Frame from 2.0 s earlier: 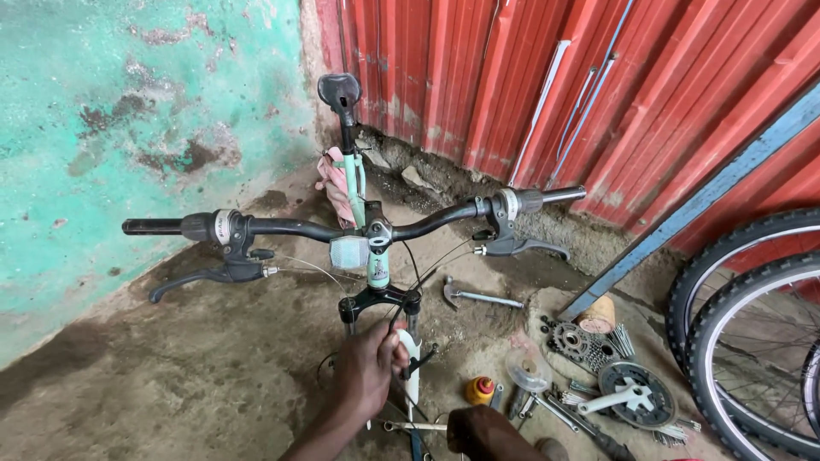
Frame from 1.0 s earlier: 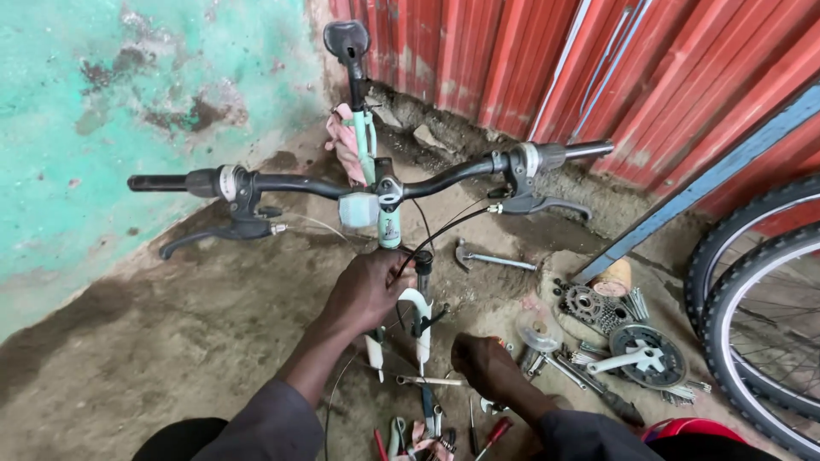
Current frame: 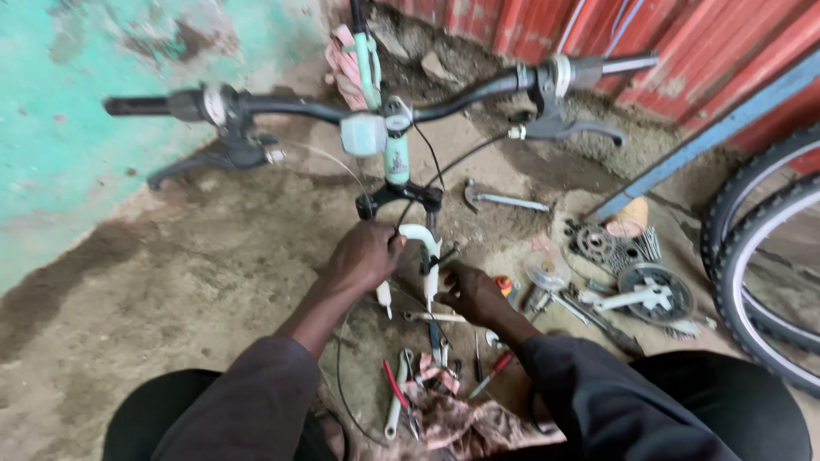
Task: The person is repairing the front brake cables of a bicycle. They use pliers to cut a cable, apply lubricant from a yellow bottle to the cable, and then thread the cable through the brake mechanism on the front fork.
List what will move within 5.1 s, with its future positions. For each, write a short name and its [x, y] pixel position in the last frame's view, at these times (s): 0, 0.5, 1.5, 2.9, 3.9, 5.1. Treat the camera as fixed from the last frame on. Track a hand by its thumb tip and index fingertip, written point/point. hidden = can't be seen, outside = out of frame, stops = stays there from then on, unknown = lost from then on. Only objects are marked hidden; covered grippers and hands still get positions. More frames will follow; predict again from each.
black brake cable with inner wire: [438, 175] [441, 181] [437, 184] [437, 184] [437, 184] [426, 194]
stained pinkish-brown rag: [468, 416] [455, 428] [455, 423] [448, 402] stops
left hand: [403, 239]/[393, 252] [411, 255]/[395, 273] [390, 371]/[385, 362] [433, 375]/[423, 361] [362, 293]/[362, 297] [358, 276]/[361, 270]
right hand: [443, 297]/[450, 280] [451, 413]/[434, 394] [429, 374]/[430, 380] [472, 319]/[473, 317] [438, 293]/[438, 291] [384, 276]/[388, 264]

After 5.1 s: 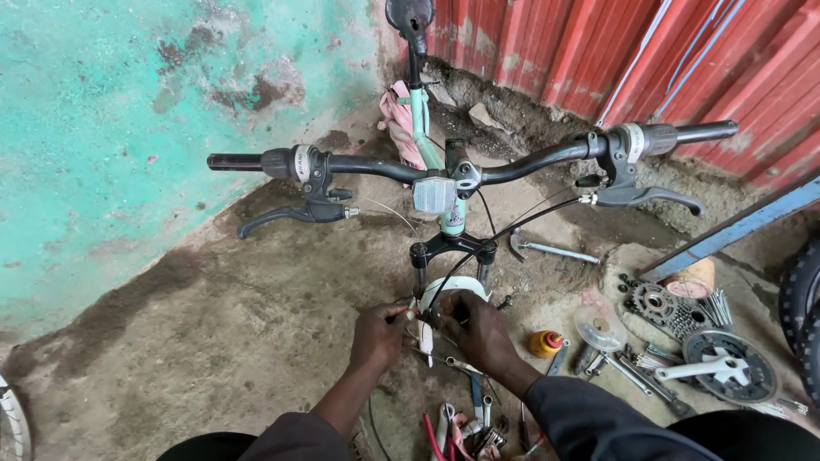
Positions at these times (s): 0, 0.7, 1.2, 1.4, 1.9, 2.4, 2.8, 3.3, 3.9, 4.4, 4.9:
black brake cable with inner wire: [489, 241] [498, 245] [502, 244] [504, 242] [514, 239] [515, 242] [503, 250] [508, 250] [573, 264] [563, 268] [558, 273]
curved metal cable guide tube: [413, 307] [414, 302] [415, 299] [419, 303] [417, 306] [419, 307] [422, 323] [427, 348] [434, 388] [444, 396] [449, 394]
left hand: [414, 318]/[416, 312] [408, 303]/[404, 299] [410, 304]/[410, 298] [418, 309]/[416, 302] [418, 308]/[414, 305] [419, 307]/[417, 307] [421, 325]/[423, 319] [418, 390]/[423, 381] [428, 398]/[431, 391] [442, 402]/[439, 397] [445, 405]/[444, 400]
right hand: [443, 321]/[448, 309] [437, 312]/[443, 309] [441, 309]/[446, 311] [447, 309]/[451, 311] [474, 307]/[477, 306] [474, 313]/[477, 311] [464, 344]/[465, 345] [484, 390]/[477, 389] [542, 395]/[536, 386] [533, 396]/[528, 390] [529, 396]/[524, 392]

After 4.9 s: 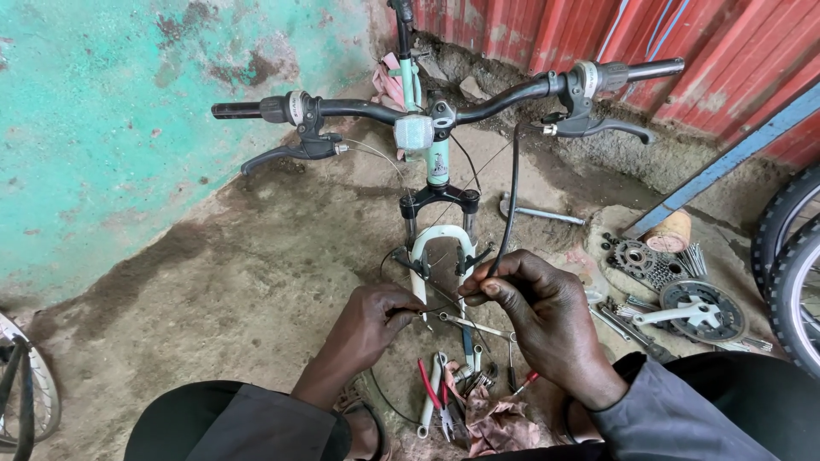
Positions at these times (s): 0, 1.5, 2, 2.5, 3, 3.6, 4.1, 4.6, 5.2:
black brake cable with inner wire: [514, 192] [501, 175] [489, 171] [483, 172] [496, 172] [480, 169] [444, 176] [482, 183] [488, 187]
curved metal cable guide tube: [425, 310] hidden hidden [442, 318] [427, 310] [409, 300] [400, 307] [391, 313] hidden
left hand: [422, 318]/[421, 316] [423, 335]/[420, 329] [440, 327]/[426, 320] [430, 329]/[437, 329] [429, 322]/[430, 311] [404, 307]/[394, 305] [380, 313]/[384, 306] [373, 319]/[382, 314] [377, 309]/[382, 321]
right hand: [485, 287]/[481, 285] [464, 302]/[461, 296] [460, 297]/[459, 293] [466, 298]/[462, 294] [464, 295]/[462, 291] [454, 296]/[451, 284] [415, 322]/[399, 304] [434, 319]/[436, 315] [427, 328]/[426, 318]

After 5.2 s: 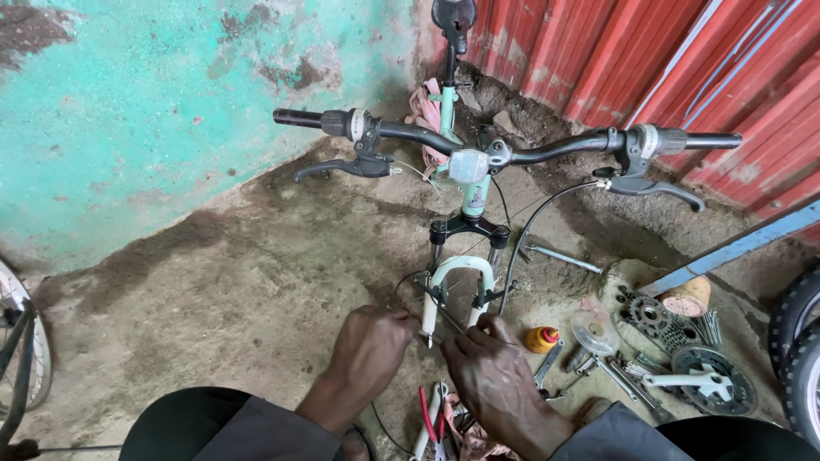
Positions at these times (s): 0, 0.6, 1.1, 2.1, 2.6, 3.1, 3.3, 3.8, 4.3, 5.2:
black brake cable with inner wire: [530, 223] [542, 236] [542, 232] [549, 227] [547, 229] [489, 223] [489, 219] [485, 224] [488, 228] [479, 208]
curved metal cable guide tube: hidden hidden [427, 349] [435, 339] [433, 352] [421, 337] [433, 339] [436, 335] [440, 325] [432, 308]
left hand: [401, 328]/[403, 340] [410, 357]/[408, 362] [411, 352]/[413, 355] [428, 333]/[429, 343] [422, 353]/[423, 349] [416, 336]/[421, 338] [428, 341]/[434, 348] [439, 341]/[451, 342] [437, 330]/[450, 331] [442, 311]/[448, 306]
right hand: [450, 356]/[450, 345] [457, 359]/[459, 350] [461, 358]/[461, 351] [450, 346]/[460, 346] [467, 352]/[451, 326] [447, 376]/[455, 374] [446, 376]/[467, 395] [463, 373]/[470, 383] [482, 367]/[490, 377] [491, 328]/[494, 332]

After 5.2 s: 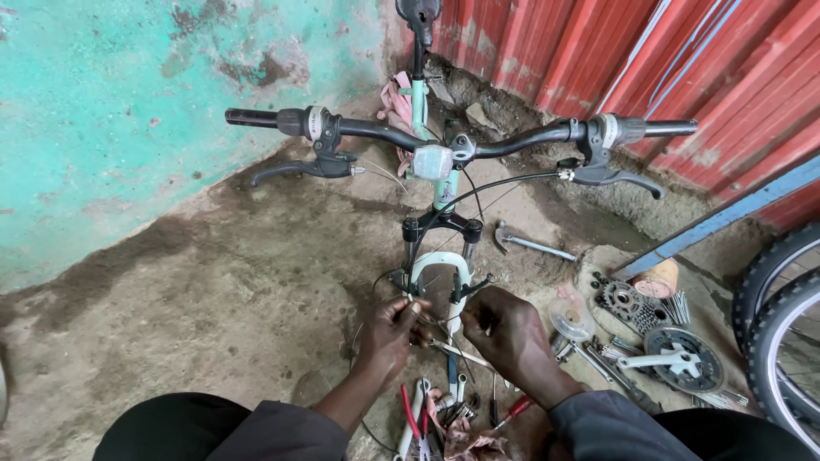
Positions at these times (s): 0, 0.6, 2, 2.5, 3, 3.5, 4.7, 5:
black brake cable with inner wire: [454, 202] [468, 187] [525, 216] [457, 201] [458, 207] [461, 205] [465, 218] [460, 215]
curved metal cable guide tube: [411, 305] hidden [397, 306] [393, 299] [411, 308] [400, 300] [396, 274] [388, 275]
left hand: [421, 307]/[427, 302] [406, 320]/[412, 310] [384, 322]/[402, 300] [401, 303]/[409, 295] [416, 312]/[424, 312] [400, 308]/[408, 305] [390, 268]/[393, 270] [384, 270]/[392, 271]
right hand: [469, 322]/[472, 326] [431, 304]/[414, 272] [427, 310]/[432, 304] [435, 356]/[426, 325] [432, 327]/[412, 323] [441, 310]/[425, 312] [438, 277]/[427, 285] [475, 291]/[474, 290]

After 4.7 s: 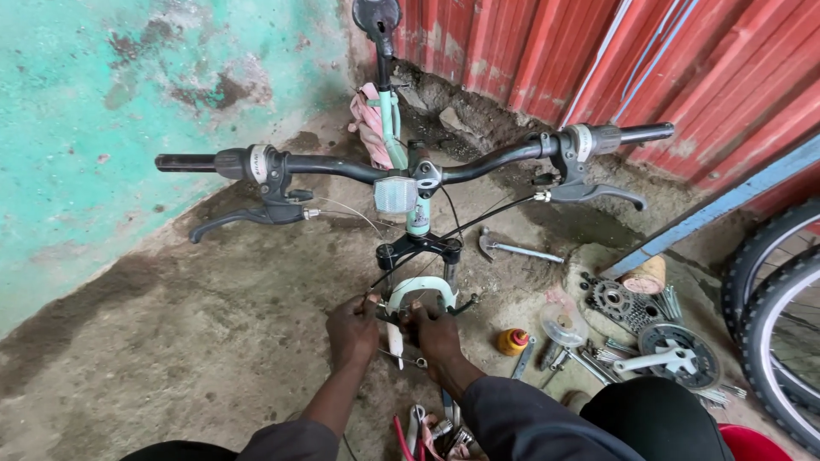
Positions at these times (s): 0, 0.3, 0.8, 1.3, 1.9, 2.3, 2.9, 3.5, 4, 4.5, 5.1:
black brake cable with inner wire: [442, 236] [437, 232] [440, 226] [447, 221] [456, 235] [456, 234] [457, 235] [456, 237] [455, 235] [462, 235] [465, 234]
curved metal cable guide tube: [375, 302] [366, 303] [375, 300] [388, 297] [399, 302] [399, 301] [400, 303] [406, 305] [404, 301] stops
left hand: [367, 296]/[372, 297] [362, 299]/[371, 298] [372, 294]/[383, 293] [381, 292]/[393, 291] [406, 298]/[397, 302] [404, 299]/[394, 304] [408, 312]/[400, 299] [413, 312]/[406, 303] [410, 300]/[404, 298] stops
right hand: [419, 302]/[408, 311] [460, 310]/[460, 308] [457, 310]/[461, 293] [424, 313]/[442, 306] [435, 300]/[433, 308] [437, 298]/[441, 304] [436, 299]/[438, 307] [441, 301]/[444, 306] [442, 296]/[440, 297] [445, 296]/[444, 291] [441, 299]/[457, 286]

